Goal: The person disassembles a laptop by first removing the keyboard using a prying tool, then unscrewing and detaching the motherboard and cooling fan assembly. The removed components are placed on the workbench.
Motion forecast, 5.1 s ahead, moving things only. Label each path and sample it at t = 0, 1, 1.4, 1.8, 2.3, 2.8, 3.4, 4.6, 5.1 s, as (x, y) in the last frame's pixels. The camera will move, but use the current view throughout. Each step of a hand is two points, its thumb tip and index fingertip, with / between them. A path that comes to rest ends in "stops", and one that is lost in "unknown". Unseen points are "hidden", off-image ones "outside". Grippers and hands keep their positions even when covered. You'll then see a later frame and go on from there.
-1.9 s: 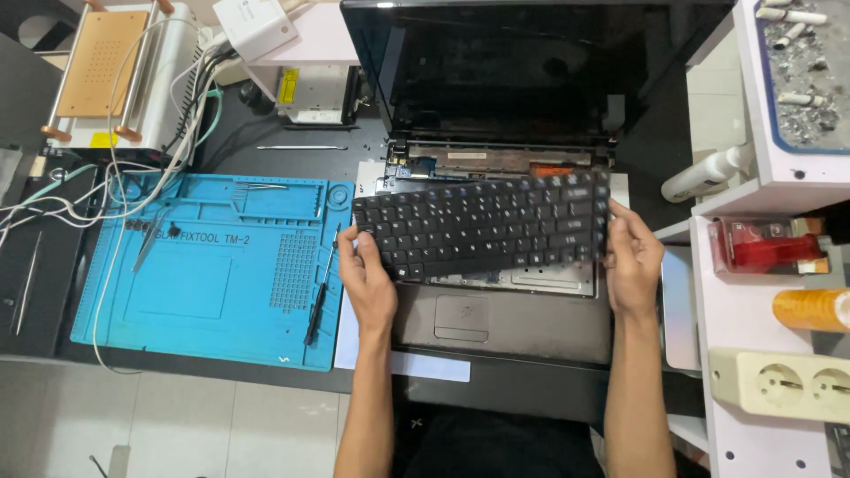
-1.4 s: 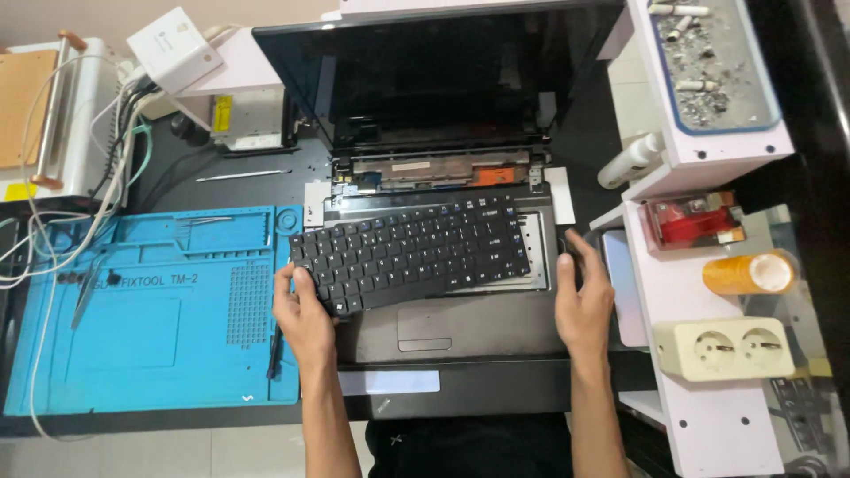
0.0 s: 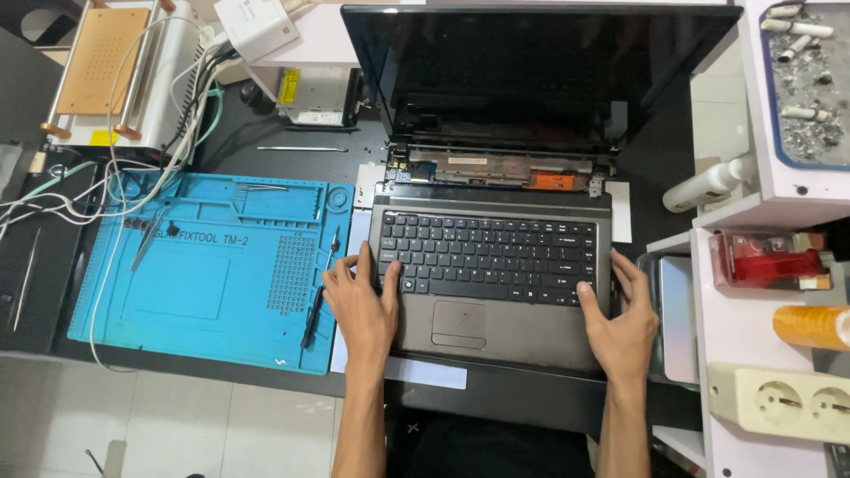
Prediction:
black laptop keyboard: (486, 259) (342, 302) (210, 296) (207, 296) (218, 293) (222, 271) stops
gray laptop palm rest cover: (486, 284) (356, 322) (238, 305) (232, 300) (243, 296) (244, 275) stops
black-handled screwdriver: (320, 293) (320, 293) (320, 293) (320, 293) (320, 293) (320, 293) (320, 293) (332, 266) (316, 256)
left hand: (396, 265)/(364, 244) (241, 378)/(223, 360) (186, 428)/(168, 415) (202, 429)/(188, 414) (219, 423)/(209, 406) (231, 399)/(180, 399) (395, 297)/(383, 268) (326, 290)/(315, 286) (301, 269)/(296, 268)
right hand: (582, 286)/(615, 255) (428, 272)/(437, 226) (260, 211)/(238, 173) (241, 205)/(213, 181) (253, 202)/(222, 184) (281, 195)/(258, 170) (502, 265)/(512, 230) (504, 246)/(527, 199) (499, 245)/(512, 211)

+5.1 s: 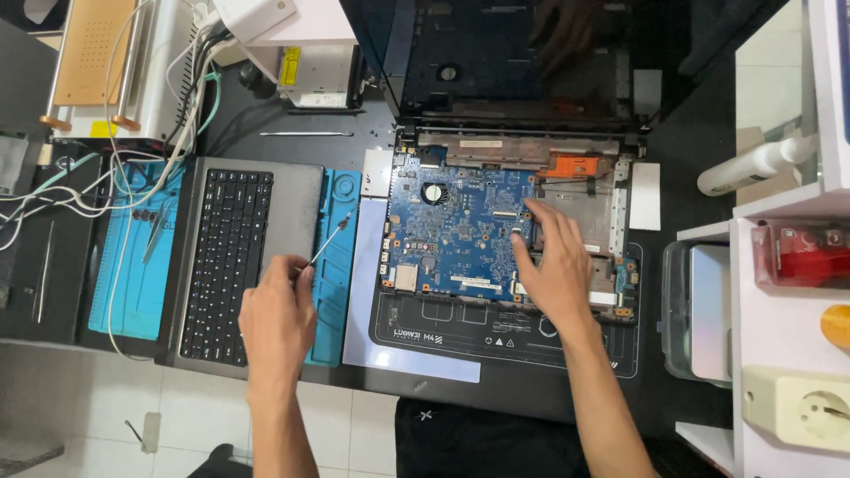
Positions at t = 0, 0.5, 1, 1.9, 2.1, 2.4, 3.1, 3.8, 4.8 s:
black-handled screwdriver: (319, 254) (380, 244) (442, 235) (526, 209) hidden hidden hidden hidden (415, 226)
left hand: (304, 268)/(298, 266) (375, 249)/(362, 249) (416, 248)/(416, 243) (479, 227)/(480, 225) (481, 224)/(486, 220) (483, 222)/(491, 216) (496, 218)/(498, 208) (485, 224)/(488, 211) (398, 231)/(388, 222)
right hand: (514, 238)/(529, 200) (506, 245)/(526, 203) (507, 245)/(524, 206) (506, 246)/(524, 208) (507, 245)/(522, 208) (502, 251)/(509, 227) (506, 254)/(513, 225) (504, 254)/(511, 229) (480, 240)/(477, 234)

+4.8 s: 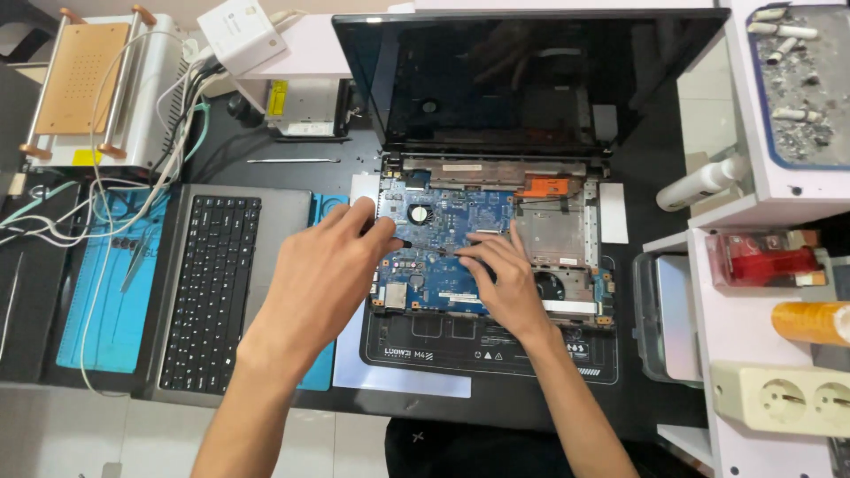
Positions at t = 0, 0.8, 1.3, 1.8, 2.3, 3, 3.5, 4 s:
black-handled screwdriver: (406, 246) (244, 285) (254, 280) (327, 190) (365, 172) (379, 171) (392, 181) (392, 179)
left hand: (390, 251)/(381, 243) (212, 295)/(202, 297) (224, 289)/(215, 291) (319, 190)/(307, 192) (349, 168)/(347, 165) (354, 163)/(361, 156) (369, 147)/(378, 145) (380, 154)/(371, 150)
right hand: (465, 260)/(461, 254) (366, 213)/(369, 209) (373, 212)/(371, 187) (490, 239)/(517, 192) (494, 243)/(520, 201) (493, 244)/(515, 203) (495, 243)/(516, 203) (498, 240)/(514, 207)

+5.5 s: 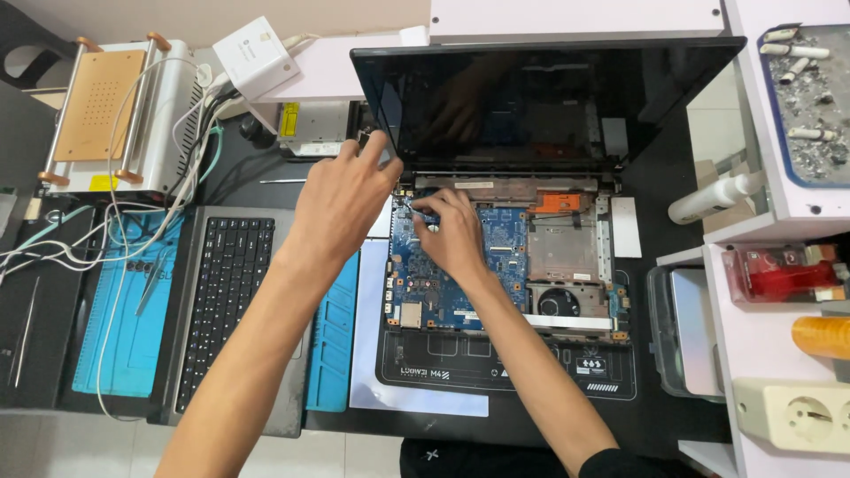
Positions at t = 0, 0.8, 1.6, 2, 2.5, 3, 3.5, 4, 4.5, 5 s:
black-handled screwdriver: (401, 194) (269, 233) (271, 257) (374, 262) (382, 258) (376, 259) (375, 260) (375, 260) (379, 263) (337, 296)
left hand: (369, 190)/(373, 180) (277, 233)/(267, 236) (302, 285)/(318, 296) (392, 285)/(405, 285) (395, 286)/(408, 275) (394, 286)/(407, 276) (394, 286)/(406, 278) (395, 286)/(407, 277) (396, 287)/(408, 277) (349, 328)/(343, 324)
right hand: (417, 218)/(415, 206) (388, 221)/(390, 217) (427, 202)/(427, 186) (432, 203)/(437, 198) (434, 198)/(438, 195) (434, 192)/(437, 189) (434, 202)/(433, 182) (433, 195)/(436, 183) (442, 194)/(446, 178) (538, 246)/(554, 219)

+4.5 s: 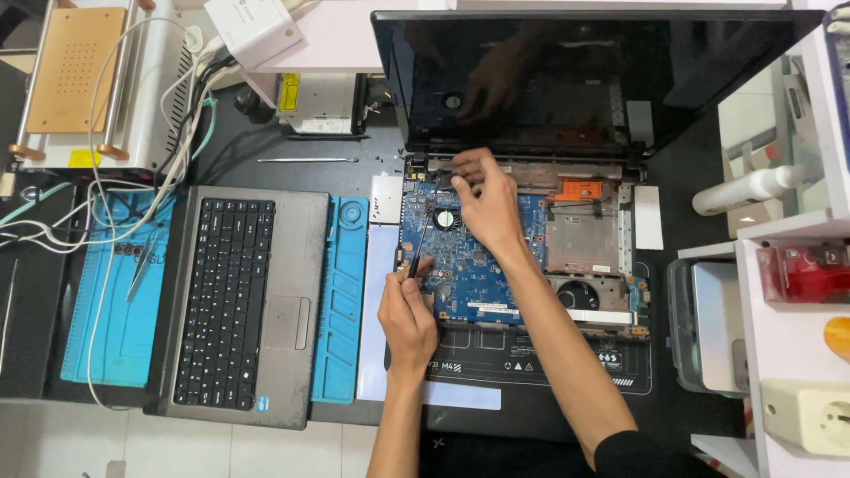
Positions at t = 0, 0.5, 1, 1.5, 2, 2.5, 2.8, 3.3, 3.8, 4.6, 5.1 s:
black-handled screwdriver: (417, 256) (363, 291) (379, 304) (392, 299) stops
blue motherboard with cooling fan: (471, 256) (471, 256) (479, 252) (487, 250) (487, 248) (496, 255) (504, 267) (498, 266) (595, 283) (603, 256) (590, 256)
left hand: (409, 276)/(420, 266) (357, 318)/(350, 314) (367, 332)/(357, 335) (375, 328)/(358, 326) (438, 313)/(412, 286) (434, 329)/(417, 297) (422, 349)/(411, 313) (408, 317)/(396, 298) (433, 278)/(431, 263) (459, 258)/(473, 231) (459, 245)/(461, 224)
right hand: (455, 179)/(459, 162) (555, 235)/(572, 206) (546, 246)/(559, 210) (537, 244)/(538, 216) (540, 245)/(536, 216) (553, 251)/(543, 218) (566, 269)/(543, 232) (571, 260)/(553, 240) (643, 272)/(641, 279) (620, 267)/(656, 229) (587, 253)/(589, 229)

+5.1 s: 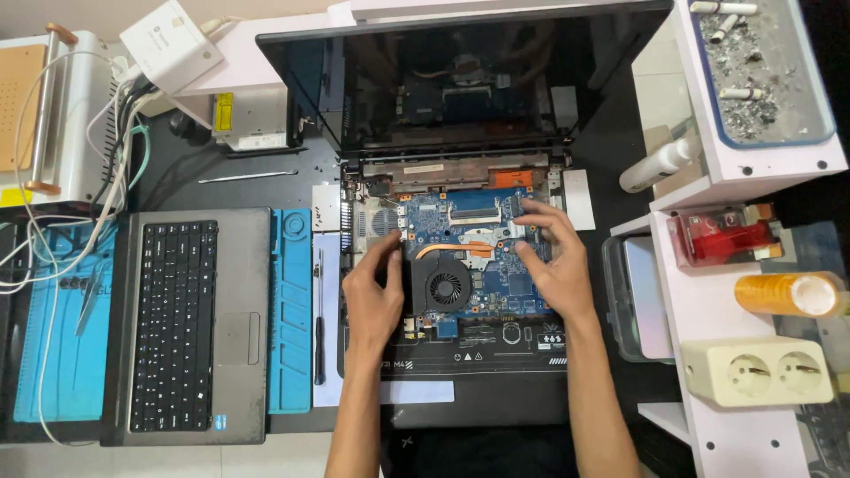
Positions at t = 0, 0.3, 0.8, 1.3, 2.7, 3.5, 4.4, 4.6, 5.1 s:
black-handled screwdriver: (320, 317) (320, 317) (309, 310) (463, 233) hidden hidden hidden hidden hidden
blue motherboard with cooling fan: (475, 258) (471, 255) (528, 262) stops
left hand: (395, 252)/(395, 231) (345, 276)/(332, 271) (308, 327)/(296, 330) (393, 256)/(418, 228) (519, 222)/(516, 220) (491, 237)/(500, 233) (497, 233)/(510, 219) (513, 215)/(513, 216) (505, 230)/(513, 222)
right hand: (519, 247)/(518, 223) (510, 247)/(509, 223) (505, 241)/(504, 230) (506, 241)/(501, 232) (505, 241)/(510, 222) (505, 241)/(505, 226) stops

